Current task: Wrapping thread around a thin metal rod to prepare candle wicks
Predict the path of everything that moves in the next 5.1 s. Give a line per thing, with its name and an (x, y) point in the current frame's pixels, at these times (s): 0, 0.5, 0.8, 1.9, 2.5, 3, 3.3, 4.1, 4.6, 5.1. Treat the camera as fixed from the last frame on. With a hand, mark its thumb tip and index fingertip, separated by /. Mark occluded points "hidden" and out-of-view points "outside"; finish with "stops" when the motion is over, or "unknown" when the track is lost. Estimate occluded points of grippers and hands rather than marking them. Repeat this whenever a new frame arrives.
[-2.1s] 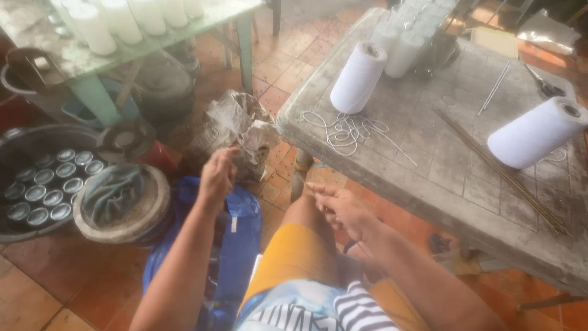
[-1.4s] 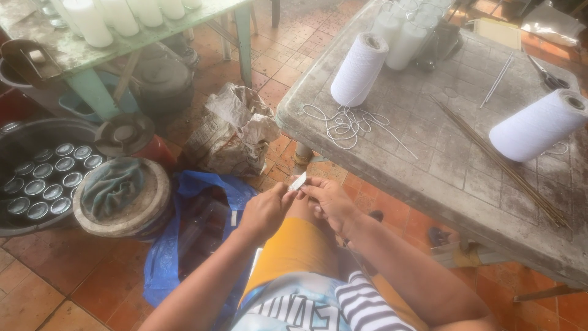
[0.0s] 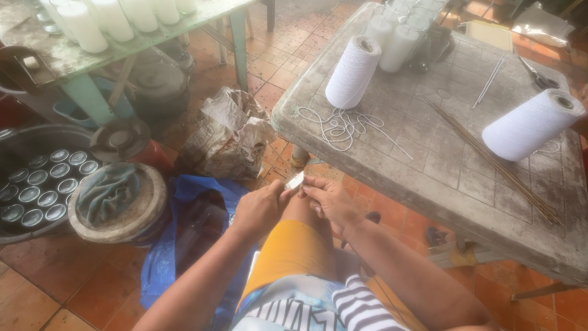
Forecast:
blue utility knife: (294, 182) (243, 143) (297, 184) (268, 159) (296, 183) (247, 157) (252, 163) (266, 159) (296, 181) (301, 172)
thin brown rod: (311, 195) (306, 187) (310, 193) (302, 185) (310, 192) (296, 179) (283, 182) (294, 184) (305, 190) (312, 183)
left hand: (293, 189)/(281, 200) (241, 149)/(236, 163) (293, 191)/(285, 200) (268, 169)/(259, 178) (294, 190)/(284, 198) (242, 154)/(253, 159) (269, 167)/(272, 167) (264, 167)/(255, 178) (296, 183)/(283, 192) (299, 179)/(287, 186)
right hand: (302, 188)/(298, 179) (312, 194)/(302, 183) (305, 191)/(297, 180) (308, 190)/(302, 183) (305, 187)/(298, 182) (310, 193)/(300, 185) (302, 197)/(292, 190) (298, 191)/(288, 184) (301, 185)/(293, 177) (309, 180)/(298, 173)

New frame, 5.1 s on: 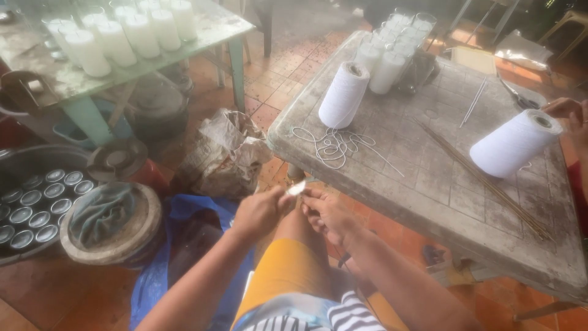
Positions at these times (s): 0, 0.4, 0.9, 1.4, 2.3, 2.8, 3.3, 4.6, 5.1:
blue utility knife: (295, 189) (296, 191) (299, 190) (271, 164) (298, 188) (261, 161) (295, 175) (292, 191) (272, 194)
thin brown rod: (305, 200) (308, 201) (312, 200) (312, 188) (312, 197) (304, 184) (312, 183) (290, 197) (286, 203)
left hand: (293, 197)/(281, 204) (294, 197)/(278, 200) (297, 195)/(283, 203) (273, 171)/(263, 181) (295, 194)/(281, 199) (263, 169)/(257, 170) (296, 189)/(299, 180) (279, 196)/(276, 197) (278, 202)/(281, 202)
right hand: (302, 197)/(292, 191) (302, 196)/(294, 190) (307, 196)/(296, 189) (319, 195)/(311, 187) (310, 196)/(301, 187) (311, 194)/(300, 184) (319, 191)/(312, 185) (291, 193)/(289, 197) (290, 204)/(287, 208)

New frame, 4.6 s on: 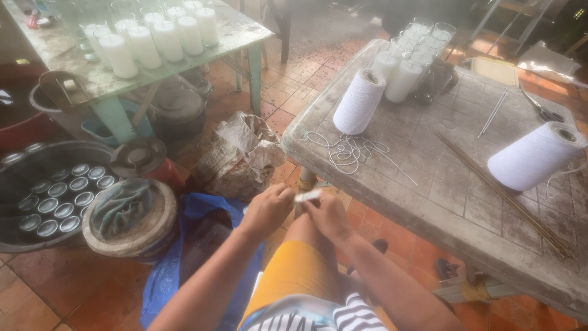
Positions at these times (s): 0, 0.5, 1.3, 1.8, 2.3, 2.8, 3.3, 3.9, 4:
blue utility knife: (305, 196) (286, 198) (291, 199) (293, 188) (266, 167) hidden hidden hidden (286, 184)
thin brown rod: (303, 201) (299, 207) (303, 194) (311, 187) (311, 188) (305, 187) (304, 189) (312, 193) (312, 193)
left hand: (292, 200)/(289, 201) (290, 206)/(294, 206) (292, 210)/(303, 189) (290, 195)/(307, 185) (274, 185)/(265, 154) (295, 201)/(301, 184) (293, 200)/(298, 191) (276, 193)/(281, 177) (281, 191)/(287, 174)
right hand: (304, 198)/(302, 202) (303, 208)/(300, 213) (308, 197)/(302, 195) (311, 193)/(305, 188) (313, 191)/(306, 192) (308, 186)/(307, 193) (308, 192)/(307, 196) (316, 193)/(307, 197) (316, 191)/(307, 196)

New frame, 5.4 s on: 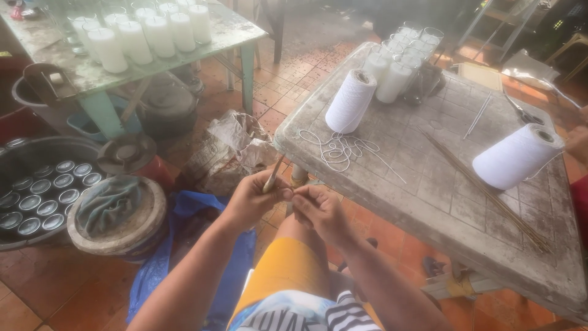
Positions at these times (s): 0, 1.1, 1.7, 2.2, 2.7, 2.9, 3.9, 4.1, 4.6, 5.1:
blue utility knife: (271, 179) (256, 172) (272, 178) (271, 185) (244, 180) (255, 187) (187, 184) (171, 189) (178, 186) (243, 184)
thin brown rod: (291, 191) (293, 196) (289, 189) (282, 192) (279, 189) (281, 198) (272, 189) (283, 189) (283, 196) (287, 198)
left hand: (292, 192)/(293, 188) (255, 172)/(240, 181) (273, 187)/(256, 194) (278, 196)/(277, 191) (251, 183)/(244, 197) (282, 197)/(281, 197) (200, 175)/(201, 177) (185, 172)/(187, 175) (196, 174)/(198, 173) (261, 185)/(262, 187)
right hand: (295, 195)/(286, 198) (297, 194)/(293, 202) (294, 195)/(289, 191) (289, 198)/(286, 193) (296, 201)/(285, 190) (285, 204)/(276, 200) (343, 204)/(341, 204) (373, 206)/(372, 205) (365, 213)/(363, 212) (304, 207)/(302, 207)

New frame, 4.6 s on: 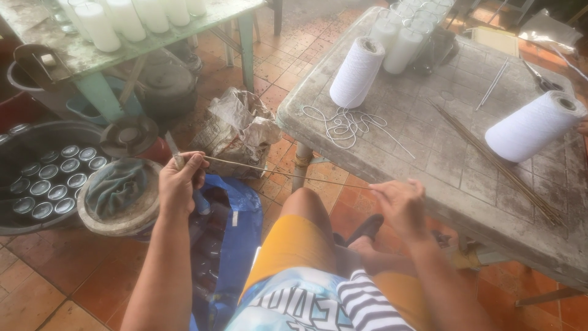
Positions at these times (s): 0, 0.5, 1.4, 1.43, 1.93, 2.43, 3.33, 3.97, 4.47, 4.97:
blue utility knife: (182, 167) (249, 163) (290, 146) (297, 146) (418, 189) (458, 156) stops
thin brown rod: (289, 175) (293, 177) (374, 195) (461, 242) hidden hidden hidden hidden hidden hidden
loose white thread: (346, 127) (346, 127) (346, 127) (346, 127) (346, 127) (354, 127) (265, 245) (183, 279) (126, 322) outside
left hand: (199, 154)/(201, 154) (267, 164)/(267, 166) (299, 157)/(293, 162) (306, 158)/(300, 163) (443, 178)/(440, 168) (401, 143)/(402, 143) (139, 168)/(143, 177) unknown
right hand: (374, 190)/(371, 189) (311, 185)/(309, 185) (464, 248)/(457, 246) (480, 256)/(473, 254) unknown

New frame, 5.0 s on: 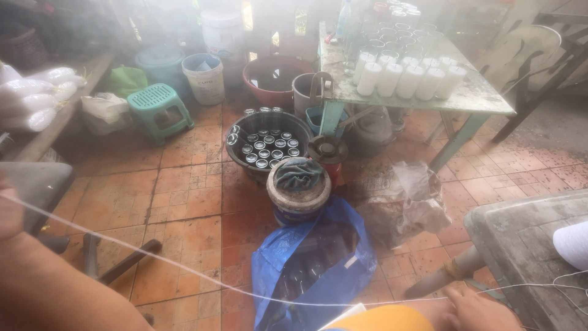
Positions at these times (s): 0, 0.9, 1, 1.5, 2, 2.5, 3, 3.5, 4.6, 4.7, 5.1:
thin brown rod: hidden outside outside outside outside outside outside outside (455, 269) (453, 269) (460, 269)
loose white thread: (230, 288) (439, 279) (453, 284) (461, 280) (456, 284) (463, 295) (461, 293) (459, 285) (542, 278) stops
left hand: (15, 159)/(18, 177) (446, 258)/(445, 258) (452, 264)/(455, 265) (454, 275)/(461, 279) (449, 271)/(455, 273) (454, 283)/(461, 287) (457, 282)/(461, 288) (452, 272)/(459, 275) (448, 266)/(445, 266) (446, 266)/(444, 266) (454, 269)/(453, 268)
right hand: (450, 314)/(448, 301) (489, 308)/(470, 295) (488, 301)/(473, 290) (469, 289)/(464, 288) (485, 302)/(462, 286) (478, 308)/(460, 300) (479, 301)/(457, 296) (467, 287)/(456, 284) (461, 278)/(449, 268) (458, 278)/(447, 268) (469, 282)/(456, 271)

